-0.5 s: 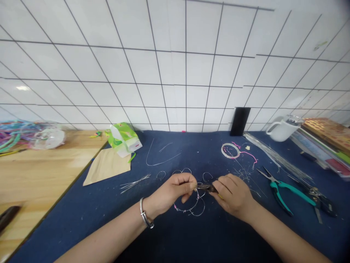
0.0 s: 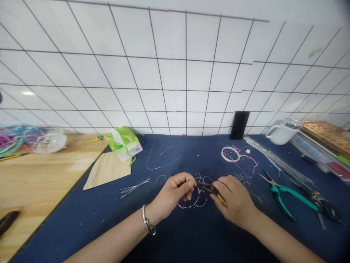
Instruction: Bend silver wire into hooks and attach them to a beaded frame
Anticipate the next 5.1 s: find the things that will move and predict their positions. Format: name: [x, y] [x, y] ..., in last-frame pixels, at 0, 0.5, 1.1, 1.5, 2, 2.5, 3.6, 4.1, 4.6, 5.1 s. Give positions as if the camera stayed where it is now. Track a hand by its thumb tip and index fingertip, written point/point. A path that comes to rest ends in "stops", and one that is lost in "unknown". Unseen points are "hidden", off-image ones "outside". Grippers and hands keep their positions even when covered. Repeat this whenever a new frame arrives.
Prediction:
left hand: [195, 181]/[195, 186] [193, 181]/[194, 187] [194, 182]/[195, 188] [194, 182]/[195, 188] [195, 184]/[195, 190] [194, 182]/[194, 188] [195, 189]/[194, 195] [196, 190]/[194, 194] [193, 182]/[193, 187] [195, 185]/[195, 191]

